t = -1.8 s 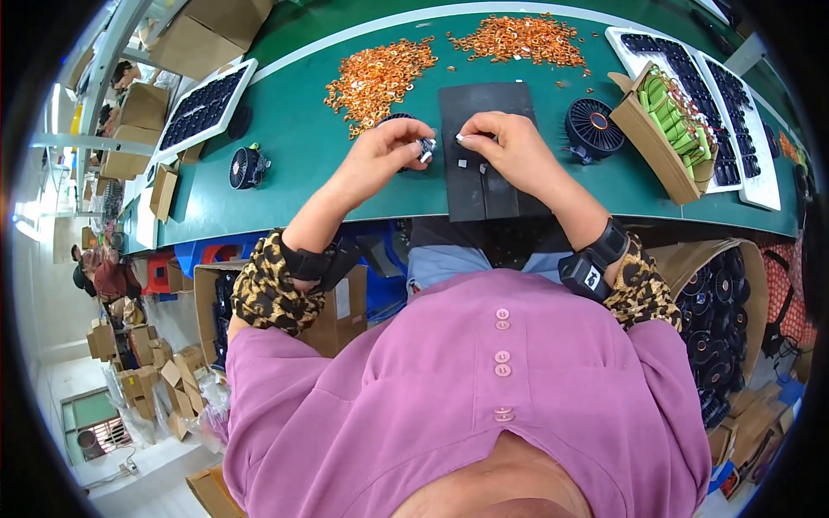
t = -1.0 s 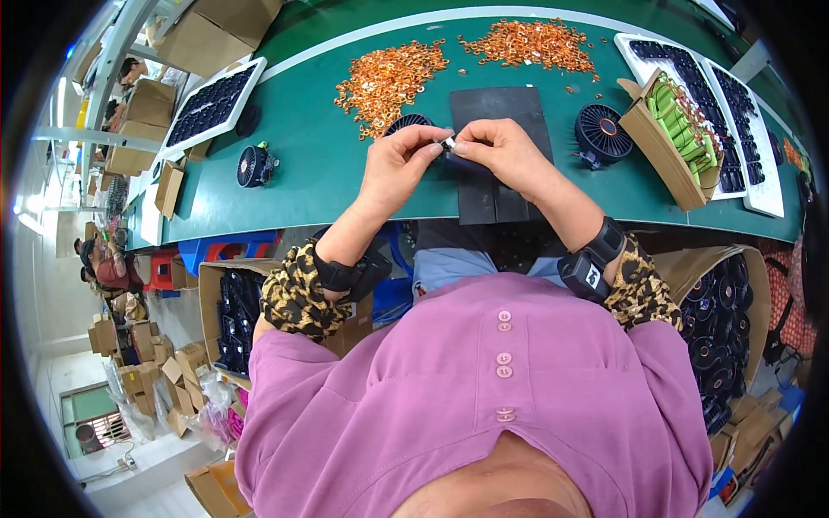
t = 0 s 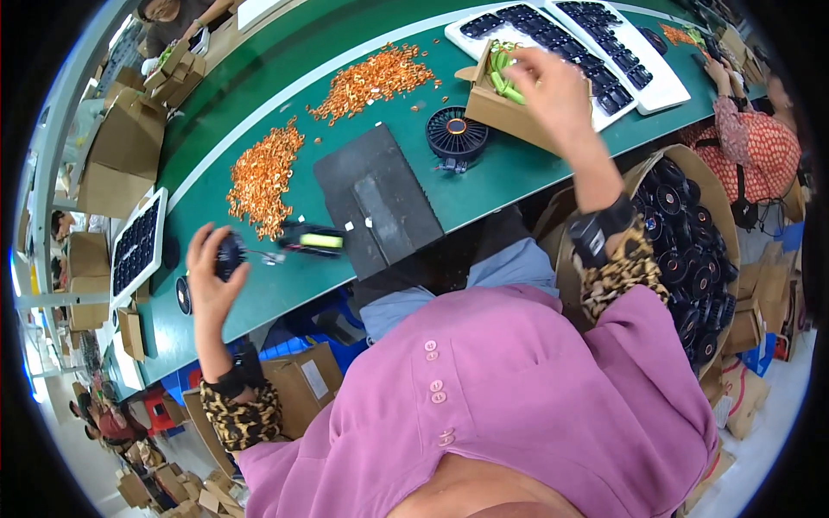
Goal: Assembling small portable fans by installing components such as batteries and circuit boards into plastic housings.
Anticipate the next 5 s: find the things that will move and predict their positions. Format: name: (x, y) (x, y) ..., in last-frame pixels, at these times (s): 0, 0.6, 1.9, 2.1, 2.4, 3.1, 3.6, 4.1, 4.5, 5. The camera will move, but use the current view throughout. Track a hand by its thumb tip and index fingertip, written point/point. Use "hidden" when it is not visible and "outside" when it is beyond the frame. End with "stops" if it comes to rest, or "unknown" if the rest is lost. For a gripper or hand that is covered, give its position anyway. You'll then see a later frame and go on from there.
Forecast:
black fan with open handle housing: (231, 255) (206, 287) stops
black fan head with circuit board: (456, 135) (456, 135) (455, 125) (456, 125) (458, 125) (464, 119) (467, 118) (471, 122) (473, 115) (243, 136)
green battery with wire lead: hidden hidden (473, 177) (472, 169) (477, 167) (486, 175) (496, 179) (504, 175) (376, 152) (273, 147)
left hand: (241, 268)/(227, 230) (355, 204)/(367, 177) (439, 158)/(439, 145) (442, 159)/(442, 144) (444, 160)/(444, 142) (451, 157)/(455, 141) (452, 158)/(459, 140) (470, 168)/(489, 120) (460, 171)/(473, 117) (245, 152)/(222, 123)
right hand: (502, 71)/(506, 61) (521, 45)/(518, 31) (460, 151)/(455, 145) (459, 156)/(456, 147) (466, 149)/(464, 147) (462, 149)/(459, 159) (468, 150)/(467, 162) (485, 141)/(485, 148) (444, 154)/(437, 153) (610, 155)/(618, 158)

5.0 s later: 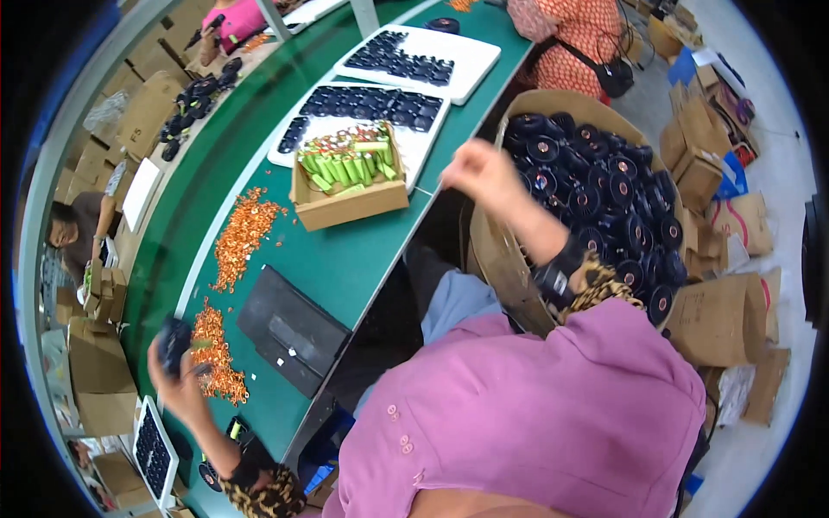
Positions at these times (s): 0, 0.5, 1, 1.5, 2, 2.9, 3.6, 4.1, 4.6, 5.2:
black fan head with circuit board: (175, 347) (183, 439) (192, 439) stops
black fan head with circuit board: hidden (519, 198) (509, 151) (358, 320) (305, 315) (309, 316) (311, 313) (313, 308) (310, 323) (151, 392)
green battery with wire lead: (198, 344) (198, 445) (203, 454) stops
green battery with wire lead: hidden hidden hidden hidden hidden (355, 270) (358, 298) (363, 301) (349, 338) (153, 372)
left hand: (185, 354)/(157, 339) (182, 439)/(165, 426) (343, 324)/(336, 293) (322, 279)/(317, 255) (283, 269)/(278, 252) (297, 273)/(287, 251) (307, 281)/(298, 261) (311, 288)/(307, 270) (349, 319)/(314, 272) (155, 392)/(139, 374)
right hand: (447, 178)/(456, 174) (512, 218)/(517, 176) (520, 149)/(521, 131) (375, 321)/(342, 294) (367, 130)/(373, 119) (315, 232)/(317, 243) (314, 265)/(321, 284) (317, 269)/(324, 288) (297, 306)/(311, 323) (528, 161)/(529, 156)

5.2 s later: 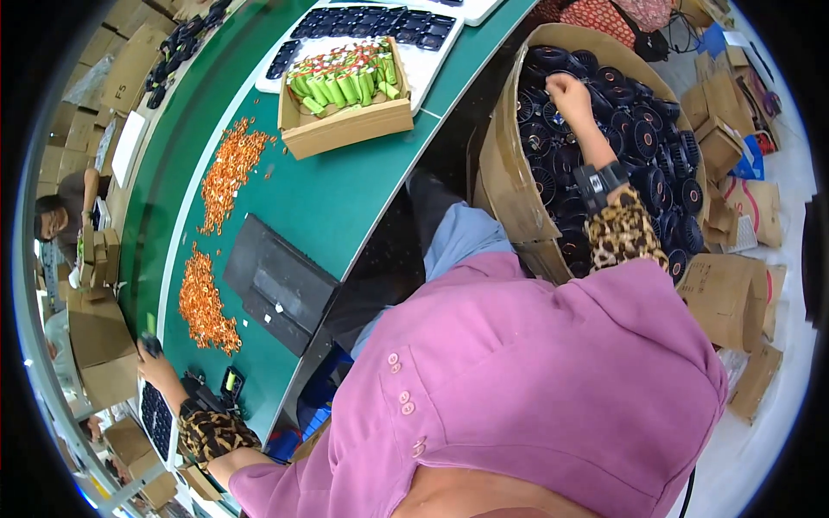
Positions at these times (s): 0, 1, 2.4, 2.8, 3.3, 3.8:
black fan head with circuit board: (150, 346) (176, 372) stops
black fan head with circuit board: hidden (565, 161) (299, 238) stops
green battery with wire lead: (152, 324) (165, 336) stops
green battery with wire lead: hidden hidden hidden (314, 90) (327, 190) (333, 201)
left hand: (153, 345)/(137, 330) (307, 215)/(313, 185) (277, 207)/(264, 188) (261, 208)/(254, 189) (269, 207)/(258, 188) (283, 210)/(272, 192)
right hand: (547, 89)/(549, 84) (561, 179)/(563, 147) (304, 74)/(300, 73) (301, 76)/(297, 68) (278, 176)/(262, 176) (279, 199)/(267, 178)

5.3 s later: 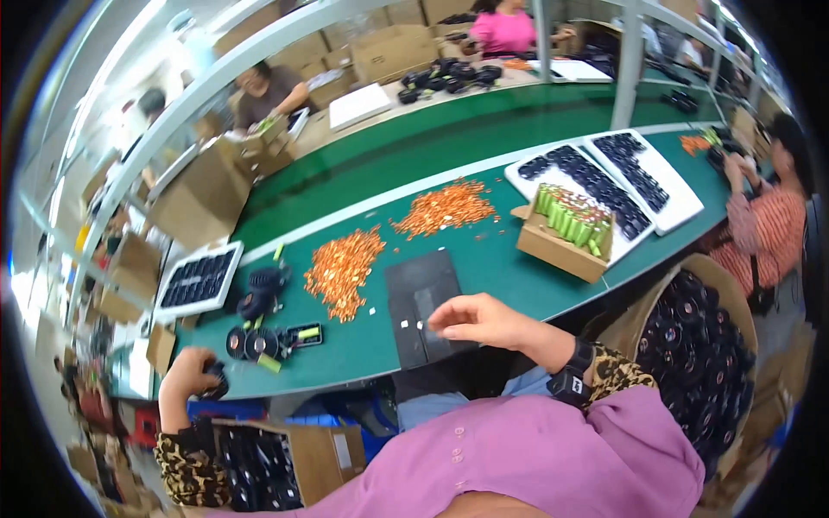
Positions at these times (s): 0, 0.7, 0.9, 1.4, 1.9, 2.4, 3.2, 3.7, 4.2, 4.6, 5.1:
black fan head with circuit board: (212, 379) (222, 350) stops
black fan head with circuit board: hidden hidden hidden hidden hidden (667, 333) (476, 266) stops
green battery with wire lead: (269, 364) (246, 373) stops
green battery with wire lead: hidden hidden (597, 241) (591, 328) (606, 347) (549, 337) (500, 352) (453, 327) (471, 302) (481, 295) (489, 296)
left hand: (214, 382)/(213, 361) (218, 301)/(218, 285) (312, 268)/(316, 252) (547, 311)/(558, 294) (582, 343)/(588, 339) (537, 323)/(541, 318) (496, 349)/(499, 343) (455, 310)/(454, 303) (445, 303)/(451, 262) (451, 290)/(453, 267) (461, 272)/(459, 254)
right hand: (448, 335)/(433, 323) (615, 235)/(618, 226) (598, 225)/(600, 217) (589, 292)/(590, 250) (622, 328)/(624, 300) (674, 328)/(676, 325) (489, 268)/(489, 261) (464, 310)/(450, 298) (468, 276)/(460, 280) (474, 263)/(467, 265) (481, 265)/(472, 269)

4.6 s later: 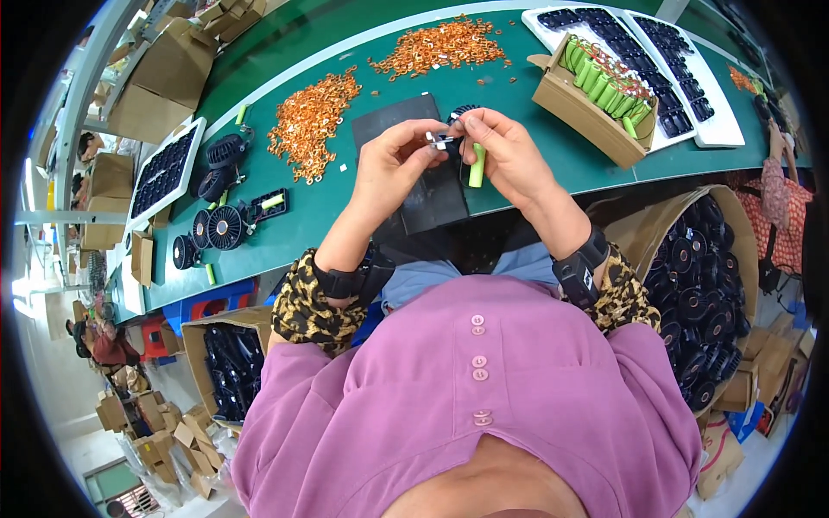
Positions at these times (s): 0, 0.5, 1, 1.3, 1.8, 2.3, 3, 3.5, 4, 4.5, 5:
black fan head with circuit board: (466, 127) (475, 127) (478, 128) (479, 127) (429, 158) (286, 194) (150, 306) (171, 271) stops
black fan head with circuit board: hidden hidden hidden hidden hidden hidden hidden hidden (649, 245) (680, 261) (564, 129)
green battery with wire lead: (477, 166) (488, 170) (498, 175) (496, 181) (476, 180) (354, 274) hidden hidden hidden hidden hidden
left hand: (436, 155)/(439, 124) (449, 132)/(447, 107) (460, 140)/(462, 121) (453, 139)/(466, 122) (412, 130)/(444, 139) (293, 213)/(273, 164) (156, 284)/(143, 279) (159, 229)/(158, 207) (202, 155)/(203, 138) (511, 166)/(526, 156) (579, 150)/(576, 95)
right hand: (469, 121)/(459, 123) (479, 125)/(465, 129) (473, 133)/(464, 144) (475, 134)/(467, 147) (440, 132)/(433, 144) (344, 296)/(327, 285) (688, 196)/(687, 186) (679, 287)/(686, 285) (645, 246)/(650, 243) (693, 251)/(695, 243) (588, 118)/(586, 97)

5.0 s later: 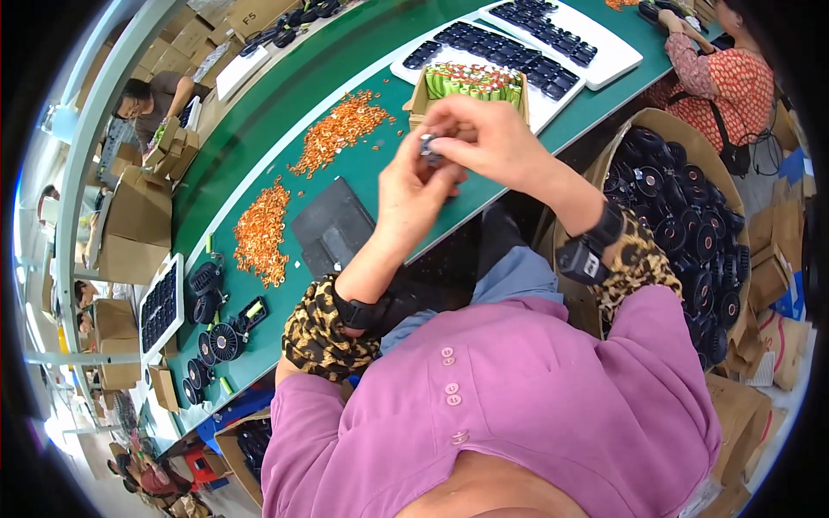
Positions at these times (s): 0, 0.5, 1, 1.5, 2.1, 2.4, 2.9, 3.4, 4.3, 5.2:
black fan head with circuit board: (434, 158) (394, 203) (411, 206) (402, 205) (395, 200) (389, 198) (397, 189) (349, 229) (226, 336) (241, 313)
green battery with wire lead: hidden hidden (446, 97) (442, 172) (425, 204) (429, 211) (435, 212) (382, 237) (289, 367) (320, 366)
left hand: (456, 167)/(434, 122) (397, 164)/(382, 132) (392, 169)/(382, 141) (387, 158)/(377, 139) (384, 172)/(379, 152) (381, 174)/(378, 155) (387, 182)/(386, 161) (342, 203)/(365, 198) (213, 351)/(232, 329) (225, 325)/(245, 310)
right hand: (445, 137)/(437, 121) (432, 110)/(429, 103) (446, 82)/(442, 80) (415, 130)/(409, 132) (389, 158)/(388, 177) (393, 160)/(393, 178) (402, 163)/(407, 180) (334, 197)/(339, 210) (289, 307)/(266, 300) (295, 310)/(281, 308)

